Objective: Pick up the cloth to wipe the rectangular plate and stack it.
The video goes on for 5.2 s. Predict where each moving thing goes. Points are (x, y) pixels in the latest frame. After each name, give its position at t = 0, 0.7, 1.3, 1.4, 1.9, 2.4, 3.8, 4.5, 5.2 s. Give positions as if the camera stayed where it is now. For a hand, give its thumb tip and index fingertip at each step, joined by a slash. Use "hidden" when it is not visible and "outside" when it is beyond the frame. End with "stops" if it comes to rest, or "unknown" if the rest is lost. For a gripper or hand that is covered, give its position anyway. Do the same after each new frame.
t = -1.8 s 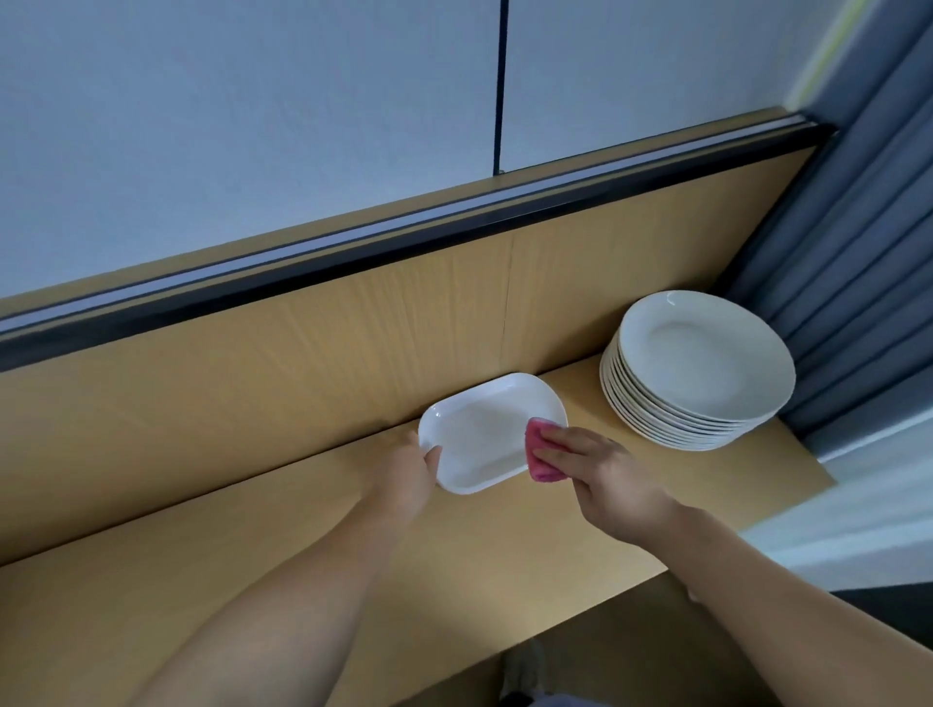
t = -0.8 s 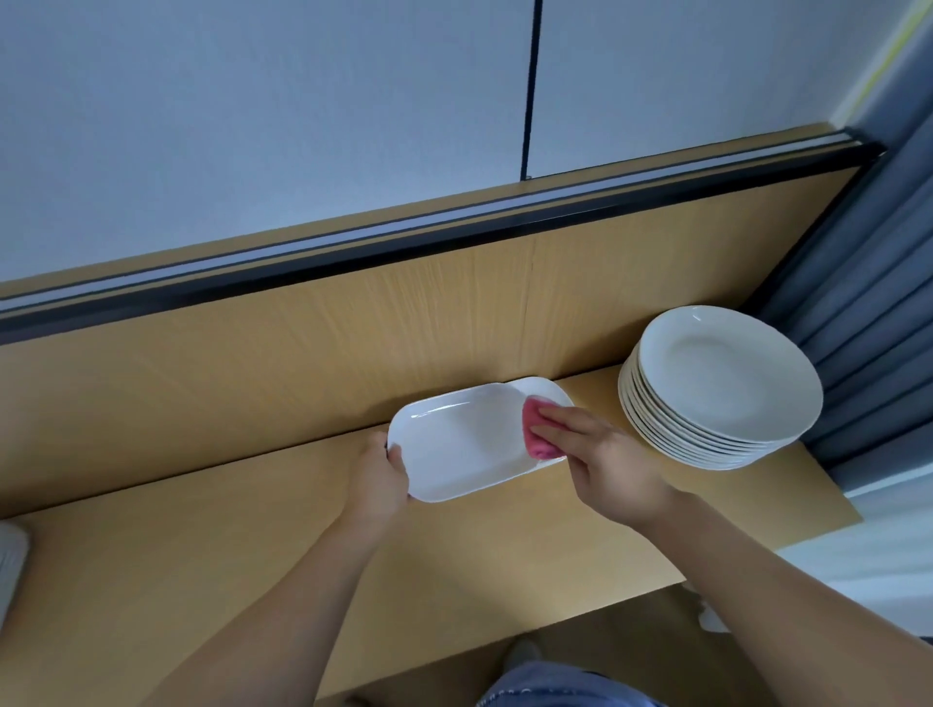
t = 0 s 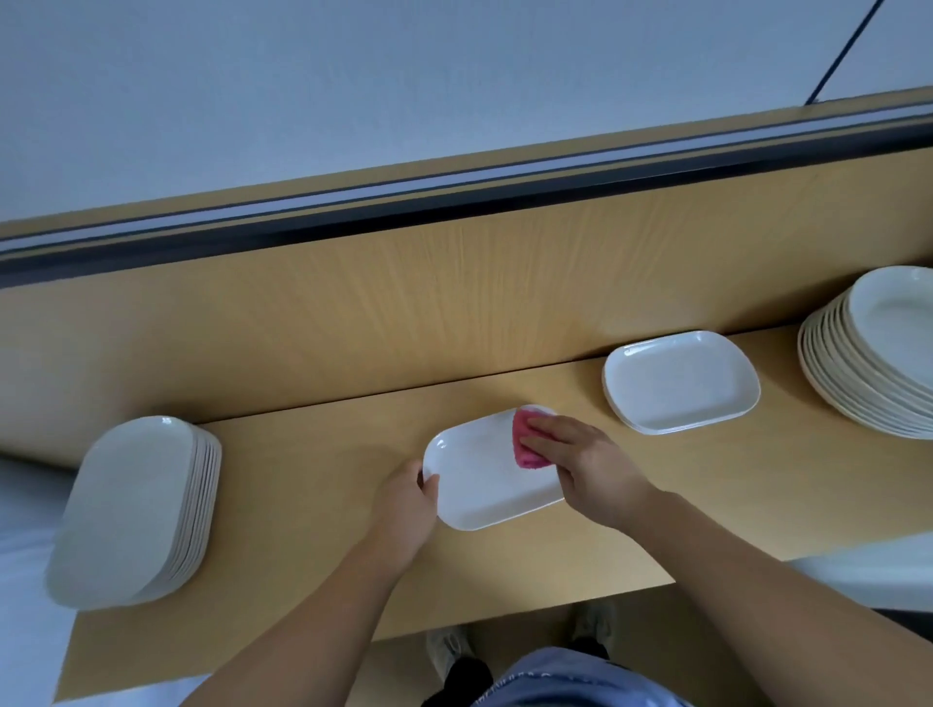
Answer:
pink cloth: (531, 439) (458, 457) (473, 490) (473, 490) (547, 486) (499, 447) (558, 480) (580, 410) (556, 404)
white rectangular plate: (497, 466) (500, 459) (508, 465) (508, 465) (507, 469) (508, 470) (508, 473) (530, 448) (494, 462)
left hand: (430, 471)/(430, 474) (462, 522)/(432, 437) (461, 518)/(435, 434) (463, 517)/(442, 441) (458, 517)/(445, 443) (447, 552)/(449, 517) (459, 543)/(464, 528) (473, 479)/(477, 472) (444, 427)/(459, 417)
right hand: (562, 460)/(520, 439) (453, 493)/(433, 448) (482, 514)/(447, 488) (477, 514)/(446, 487) (577, 501)/(529, 499) (538, 486)/(499, 469) (585, 516)/(558, 497) (608, 429)/(578, 403) (580, 423)/(555, 396)

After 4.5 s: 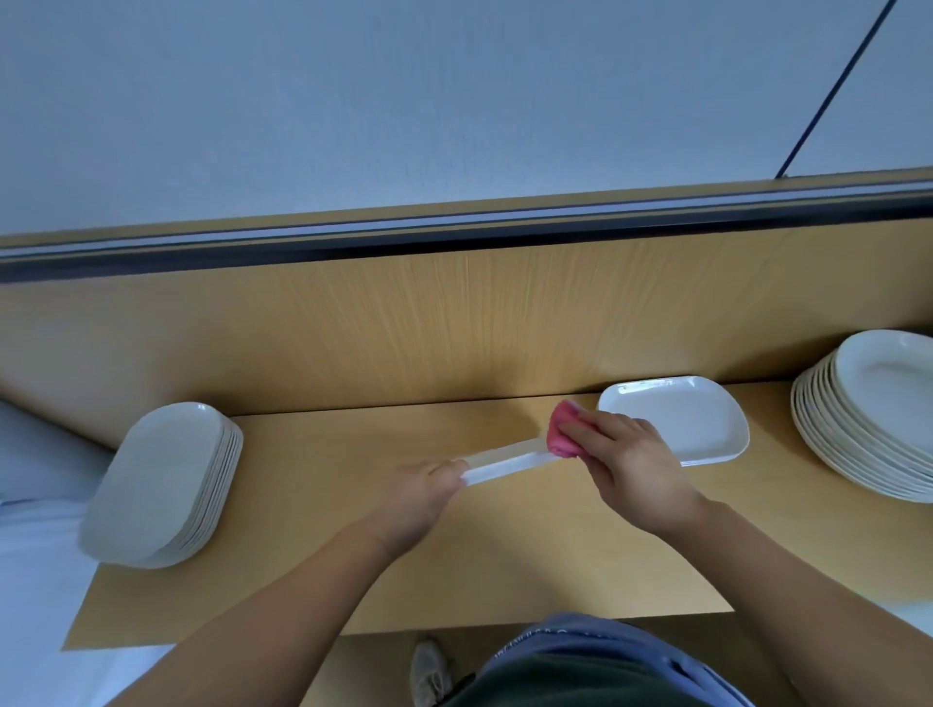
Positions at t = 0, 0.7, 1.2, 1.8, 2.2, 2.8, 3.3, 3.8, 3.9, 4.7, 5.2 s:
pink cloth: (564, 430) (540, 420) (512, 431) (458, 444) (510, 437) (549, 473) (532, 446) (528, 490) (511, 510) (495, 502) (530, 452)
white rectangular plate: (513, 458) (479, 467) (485, 479) (482, 478) (482, 483) (477, 489) (475, 477) (478, 479) (477, 470) stops
left hand: (460, 483)/(465, 478) (439, 432)/(454, 427) (441, 463)/(451, 455) (451, 460)/(444, 463) (433, 470)/(428, 467) (427, 484)/(420, 472) (432, 518)/(441, 468) (450, 529)/(441, 466) (450, 521)/(442, 460) (451, 514)/(449, 450) (450, 514)/(448, 449)
right hand: (588, 450)/(562, 424) (560, 439)/(540, 414) (534, 455)/(507, 430) (480, 467)/(435, 422) (535, 450)/(496, 406) (563, 479)/(544, 442) (545, 459)/(522, 420) (532, 515)/(521, 463) (517, 536)/(505, 482) (528, 548)/(478, 501) (554, 472)/(515, 438)

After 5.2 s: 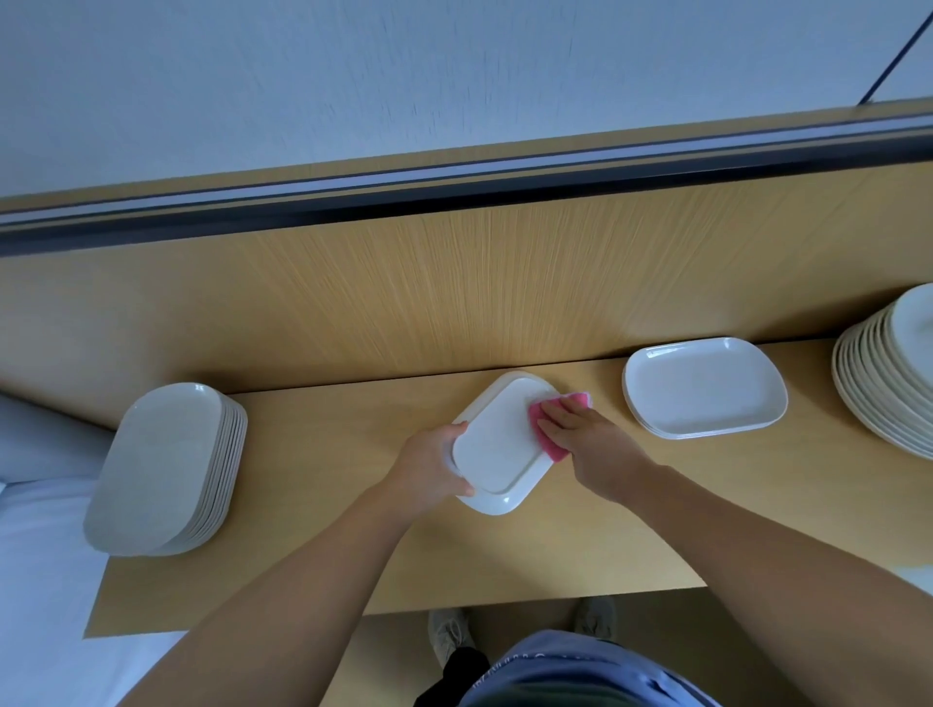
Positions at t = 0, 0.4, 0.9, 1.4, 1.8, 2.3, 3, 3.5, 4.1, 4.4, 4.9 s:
pink cloth: (554, 424) (494, 465) (519, 425) (549, 398) (558, 392) (414, 426) (318, 442) (360, 429) (690, 417) (786, 430) (801, 420)
white rectangular plate: (506, 442) (510, 440) (510, 445) (508, 441) (475, 428) (289, 413) (217, 447) (194, 454) (169, 461) stops
left hand: (474, 494)/(468, 425) (475, 493)/(463, 424) (475, 495)/(469, 433) (478, 472)/(485, 439) (458, 452)/(457, 434) (259, 514)/(257, 479) (172, 536)/(199, 498) (214, 483)/(220, 460) (528, 421)/(526, 424) (629, 391)/(603, 416) (627, 385)/(617, 393)
right hand: (580, 445)/(537, 410) (520, 492)/(469, 457) (540, 443)/(493, 410) (576, 412)/(536, 383) (588, 402)/(541, 373) (455, 433)/(394, 413) (356, 448)/(296, 429) (399, 438)/(346, 413) (724, 443)/(683, 389) (824, 460)/(780, 404) (837, 445)/(791, 395)

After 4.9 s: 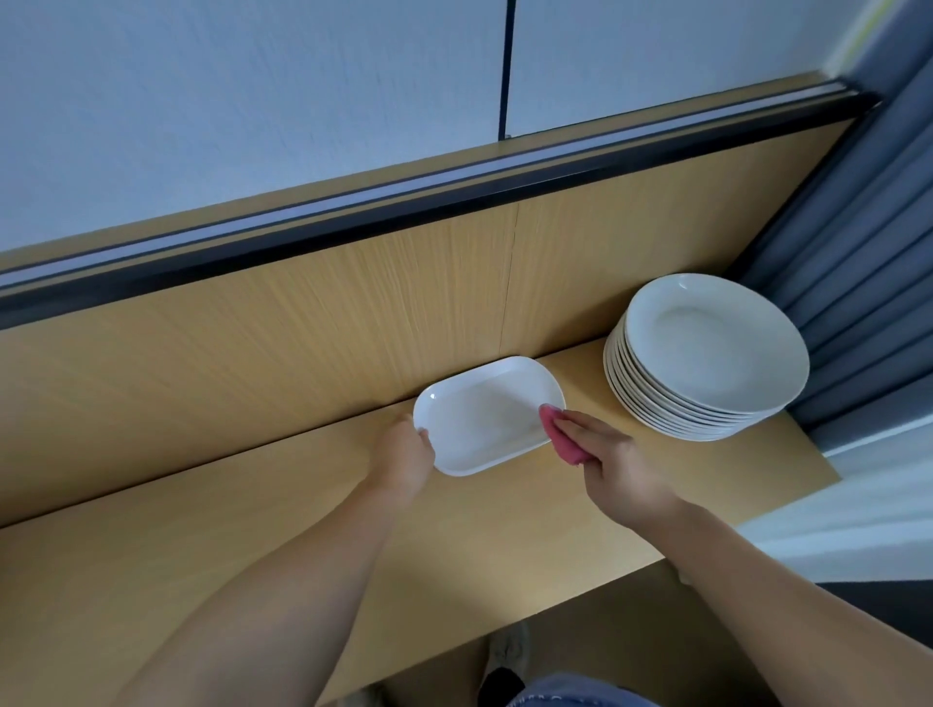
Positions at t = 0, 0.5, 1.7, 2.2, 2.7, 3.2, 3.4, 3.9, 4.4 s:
pink cloth: (563, 434) (542, 424) (312, 502) (310, 508) (255, 529) (250, 558) (259, 570) (336, 538) (304, 493)
white rectangular plate: (490, 414) (462, 418) (316, 536) (323, 528) stops
left hand: (418, 428)/(414, 437) (386, 426)/(395, 429) (206, 565)/(215, 575) (247, 611)/(215, 524) (245, 615)/(230, 535) (255, 601)/(227, 523) (254, 603)/(228, 525) (250, 604)/(231, 526) (249, 600)/(248, 545)
right hand: (596, 452)/(549, 412) (577, 441)/(529, 404) (348, 509)/(295, 482) (308, 546)/(292, 485) (248, 580)/(227, 514) (274, 588)/(217, 558) (261, 623)/(236, 577) (339, 558)/(329, 566) (330, 525)/(287, 507)

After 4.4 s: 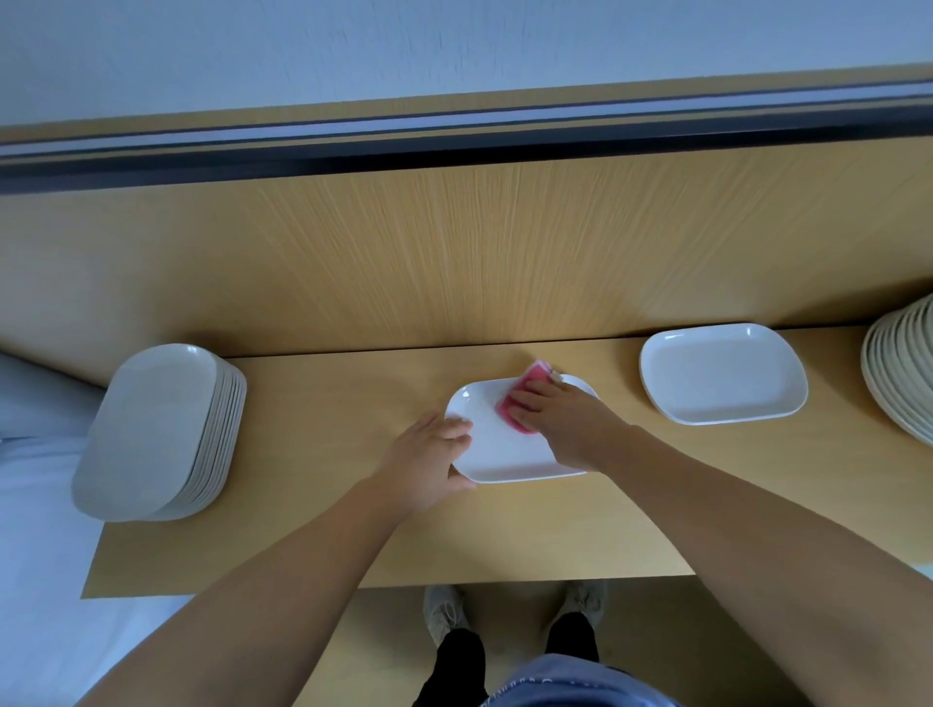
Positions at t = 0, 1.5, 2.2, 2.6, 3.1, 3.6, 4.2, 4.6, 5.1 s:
pink cloth: (526, 396) (588, 455) (610, 367) (618, 363) (558, 365) (484, 368) (519, 369) (571, 389) (579, 415)
white rectangular plate: (523, 429) (525, 425) (543, 395) (567, 419) (518, 413) (514, 416) (509, 422) (513, 417) (507, 423)
left hand: (480, 473)/(474, 427) (453, 508)/(472, 468) (498, 405)/(492, 397) (523, 406)/(516, 405) (482, 400)/(473, 391) (463, 404)/(457, 377) (464, 411)/(450, 393) (463, 411)/(449, 392) (466, 421)/(460, 383)
right hand: (547, 432)/(507, 404) (610, 465)/(586, 464) (644, 387)/(618, 359) (650, 381)/(618, 352) (581, 387)/(556, 367) (520, 402)/(478, 373) (537, 391)/(498, 349) (576, 416)/(561, 363) (590, 460)/(572, 410)

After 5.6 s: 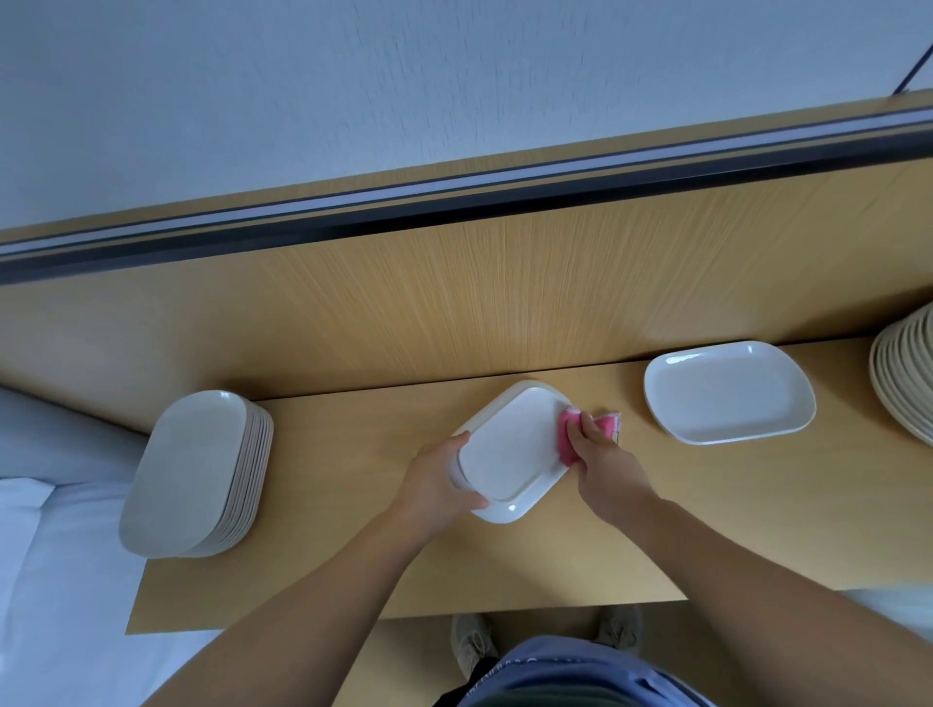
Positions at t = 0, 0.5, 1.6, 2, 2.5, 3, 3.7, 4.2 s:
pink cloth: (582, 434) (566, 467) (562, 441) (546, 444) (506, 449) (539, 403) (560, 402) (516, 403)
white rectangular plate: (515, 450) (520, 450) (526, 447) (526, 440) (525, 440) (519, 440) (530, 441) (451, 446)
left hand: (487, 500)/(467, 431) (505, 505)/(477, 447) (507, 503)/(491, 446) (502, 494)/(485, 438) (510, 497)/(485, 436) (505, 494)/(482, 437) (501, 463)/(484, 439) (435, 477)/(428, 455)
right hand: (585, 461)/(569, 414) (565, 492)/(553, 440) (593, 473)/(546, 437) (586, 498)/(537, 459) (530, 478)/(479, 448) (561, 423)/(513, 392) (586, 414)/(573, 416) (553, 411)/(516, 396)

